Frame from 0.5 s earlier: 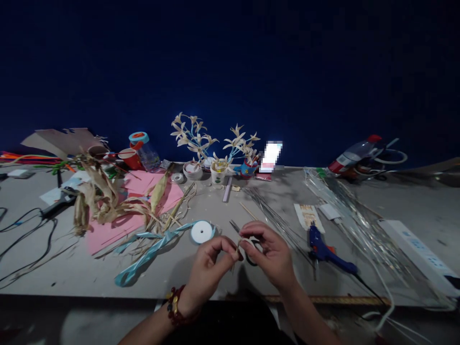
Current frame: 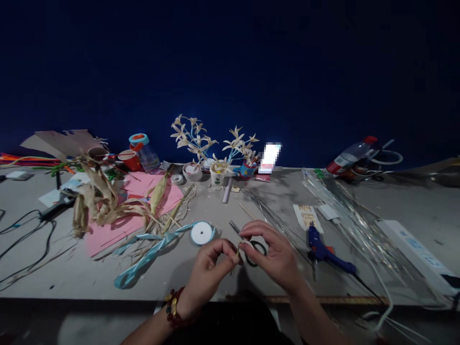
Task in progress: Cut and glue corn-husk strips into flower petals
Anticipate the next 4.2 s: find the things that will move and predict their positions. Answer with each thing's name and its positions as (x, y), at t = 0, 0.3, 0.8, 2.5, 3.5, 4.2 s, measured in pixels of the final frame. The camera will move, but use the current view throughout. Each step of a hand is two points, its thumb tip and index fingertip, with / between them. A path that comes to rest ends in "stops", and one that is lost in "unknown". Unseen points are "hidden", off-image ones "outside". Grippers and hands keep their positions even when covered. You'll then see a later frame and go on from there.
pale corn-husk strip: (241, 246) (241, 245) (236, 234) (200, 221) (229, 231) (225, 228)
left hand: (239, 255)/(234, 262) (237, 254)/(232, 260) (227, 243)/(225, 249) (199, 233)/(198, 239) (229, 244)/(226, 245) (228, 243)/(223, 245)
right hand: (243, 243)/(242, 237) (246, 245)/(246, 241) (233, 255)/(231, 250) unknown

